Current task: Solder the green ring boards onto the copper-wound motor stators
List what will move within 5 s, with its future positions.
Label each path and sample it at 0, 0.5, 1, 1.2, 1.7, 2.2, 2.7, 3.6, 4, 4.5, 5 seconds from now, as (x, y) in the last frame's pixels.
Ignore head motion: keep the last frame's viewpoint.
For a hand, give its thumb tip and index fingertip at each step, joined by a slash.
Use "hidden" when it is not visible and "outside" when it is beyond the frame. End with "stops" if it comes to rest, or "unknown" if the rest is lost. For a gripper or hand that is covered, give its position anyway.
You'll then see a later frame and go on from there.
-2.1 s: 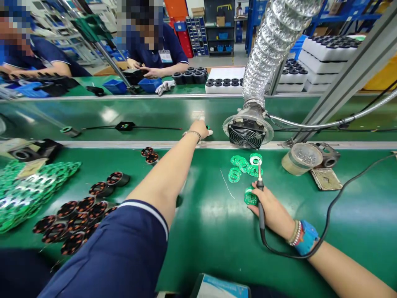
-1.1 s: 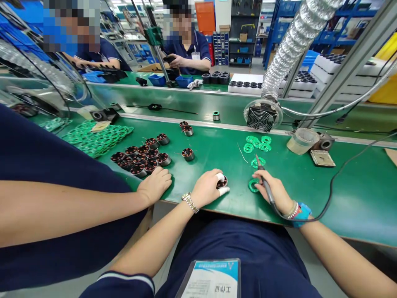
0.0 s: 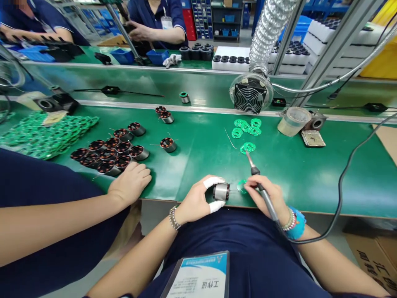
soldering iron: (262, 189) (249, 188) (270, 191) (269, 192) (267, 192) (267, 192) (271, 191) (239, 185) (237, 182) (239, 183) (229, 185)
green ring board: (243, 186) (239, 186) (237, 184) (237, 184) (237, 184) (237, 184) (237, 184) (230, 184) (227, 186) (227, 186) (223, 187)
left hand: (224, 202)/(226, 183) (220, 198)/(221, 182) (219, 194)/(222, 179) (219, 193)/(223, 178) (219, 193)/(222, 178) (218, 193)/(222, 178) (218, 194)/(222, 179) (227, 195)/(222, 181) (220, 193)/(222, 182) (223, 183)/(222, 184) (220, 183)/(218, 185)
right hand: (251, 188)/(248, 184) (241, 190)/(235, 182) (260, 190)/(255, 186) (257, 190)/(253, 187) (257, 191)/(252, 187) (257, 192)/(252, 188) (261, 190)/(258, 182) (224, 195)/(224, 178) (223, 197)/(222, 178) (225, 192)/(223, 176) (225, 184)/(215, 179)

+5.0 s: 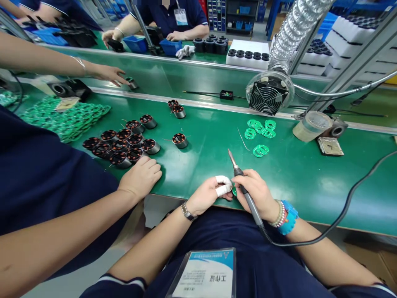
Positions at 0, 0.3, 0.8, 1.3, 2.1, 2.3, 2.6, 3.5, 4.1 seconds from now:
soldering iron: (244, 190) (257, 191) (257, 193) (258, 193) (276, 202) (275, 195) (259, 192) (250, 192) (284, 204)
right hand: (240, 188)/(231, 182) (243, 197)/(241, 183) (243, 197)/(240, 182) (247, 192)/(242, 189) (261, 199)/(253, 195) (258, 192)/(251, 184) (243, 196)/(239, 182) (242, 190)/(233, 184) (266, 201)/(259, 193)

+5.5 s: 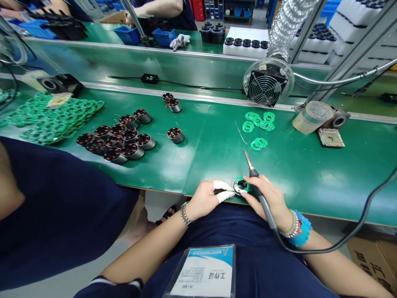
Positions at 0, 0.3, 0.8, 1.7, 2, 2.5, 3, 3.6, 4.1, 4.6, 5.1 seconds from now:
soldering iron: (259, 192) (259, 191) (261, 193) (288, 203) (325, 179) (302, 144) (277, 152) (270, 160) (262, 186) (266, 186) (274, 194)
copper-wound stator: (241, 187) (240, 189) (239, 188) (240, 188) (241, 188) (234, 114) (236, 80) (206, 85) stops
green ring board: (241, 185) (240, 187) (240, 186) (240, 187) (242, 186) (234, 112) (236, 78) (205, 81) stops
copper-wound stator: (176, 135) (176, 135) (176, 135) (176, 135) (176, 135) (176, 135) (177, 136) (178, 136) (213, 170) (231, 192) (228, 184)
green ring board: hidden hidden hidden hidden hidden (261, 142) (261, 141) (260, 153) (251, 182) stops
left hand: (234, 193)/(235, 193) (238, 189)/(235, 189) (236, 188)/(234, 190) (236, 188)/(233, 190) (239, 191)/(235, 181) (236, 132)/(230, 111) (234, 92)/(223, 75) (185, 143)/(180, 137) (215, 183)/(211, 156) (237, 207)/(239, 182) (232, 194)/(236, 176)
right hand: (246, 194)/(244, 181) (245, 190)/(240, 181) (248, 189)/(242, 185) (270, 198)/(261, 195) (307, 169)/(303, 163) (294, 140)/(290, 135) (265, 151)/(264, 144) (262, 161)/(257, 155) (255, 187)/(249, 179) (253, 187)/(251, 178) (262, 189)/(257, 184)

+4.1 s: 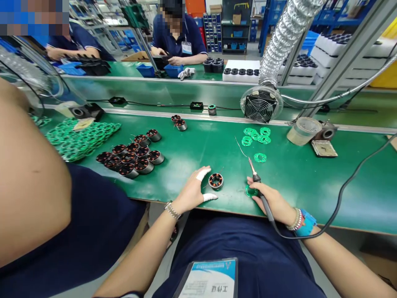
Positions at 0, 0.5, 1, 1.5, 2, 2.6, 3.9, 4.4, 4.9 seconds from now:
soldering iron: (261, 195) (264, 194) (273, 201) (281, 201) (280, 200) (284, 201) (263, 195) (248, 188) (255, 186)
copper-wound stator: (216, 181) (233, 201) (230, 194) (230, 189) (230, 189) (230, 189) (233, 194) (233, 194) (237, 194)
green ring board: (251, 191) (248, 191) (250, 191) (249, 190) (249, 190) (249, 190) (245, 198) (237, 192) (238, 192)
left hand: (218, 193)/(214, 168) (239, 215)/(240, 191) (234, 203)/(237, 186) (232, 198)/(237, 183) (232, 197)/(236, 183) (231, 198)/(237, 184) (239, 203)/(234, 187) (237, 202)/(234, 186) (238, 191)/(234, 192)
right hand: (255, 196)/(249, 188) (252, 195)/(251, 187) (262, 198)/(257, 192) (269, 198)/(264, 194) (269, 198)/(263, 194) (272, 198)/(266, 194) (244, 206)/(246, 183) (234, 201)/(234, 180) (239, 195)/(236, 179)

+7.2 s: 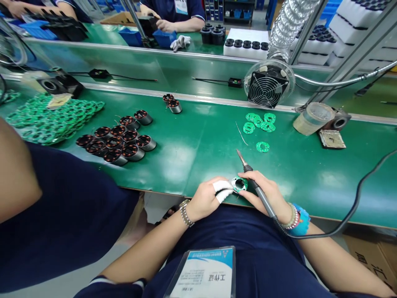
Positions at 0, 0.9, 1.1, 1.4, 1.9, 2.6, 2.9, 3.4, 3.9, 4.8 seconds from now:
soldering iron: (257, 189) (282, 217) (282, 218) (282, 206) (261, 187) (262, 189) (263, 191) (261, 194) (289, 212) (347, 142)
copper-wound stator: (239, 186) (239, 185) (239, 185) (239, 187) (243, 185) (246, 186) (245, 186) (244, 186) (244, 185) (249, 185)
green ring board: (239, 184) (239, 183) (238, 184) (238, 185) (244, 183) (247, 184) (246, 185) (244, 184) (245, 183) (251, 182)
left hand: (230, 191)/(233, 192) (232, 191)/(230, 190) (232, 191)/(230, 190) (233, 191)/(231, 191) (228, 195)/(232, 193) (242, 191)/(239, 189) (243, 192)/(238, 191) (243, 190)/(239, 190) (241, 190)/(237, 189) (247, 199)/(245, 173)
right hand: (242, 192)/(239, 177) (261, 209)/(252, 203) (260, 209)/(250, 204) (260, 199)/(252, 192) (247, 190)/(245, 177) (247, 192)/(248, 178) (248, 191)/(246, 180) (251, 191)/(245, 185) (270, 206)/(260, 200) (331, 134)/(334, 125)

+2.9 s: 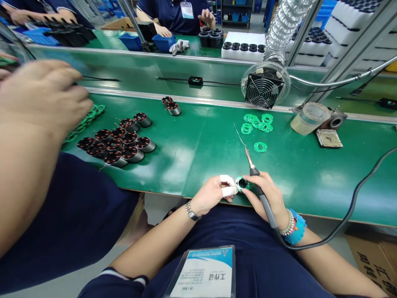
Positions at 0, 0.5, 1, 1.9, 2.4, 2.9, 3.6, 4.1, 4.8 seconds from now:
soldering iron: (259, 190) (257, 193) (284, 210) (341, 141) (269, 149) (268, 149) (258, 182) (256, 177) (283, 191)
copper-wound stator: (242, 185) (241, 185) (241, 185) (246, 184) (231, 64) (198, 84) stops
green ring board: (243, 184) (241, 183) (242, 182) (247, 181) (231, 61) (197, 81) stops
copper-wound stator: (173, 108) (173, 108) (173, 108) (173, 108) (173, 108) (173, 106) (226, 176) (225, 183) (226, 179)
green ring board: (260, 147) (260, 147) (260, 147) (260, 147) (261, 148) (260, 146) (248, 178) stops
left hand: (241, 191)/(236, 191) (240, 190)/(236, 190) (238, 189)/(235, 189) (244, 199)/(242, 173) (223, 101)/(217, 84) (202, 92)/(190, 81) (237, 181)/(229, 173) (230, 194)/(230, 175) (226, 185)/(236, 171)
right hand: (246, 190)/(243, 179) (248, 190)/(241, 185) (266, 204)/(257, 198) (326, 133)/(329, 125) (260, 150)/(259, 142) (261, 150)/(258, 142) (246, 184)/(242, 173) (244, 178)/(242, 169) (269, 187)/(266, 184)

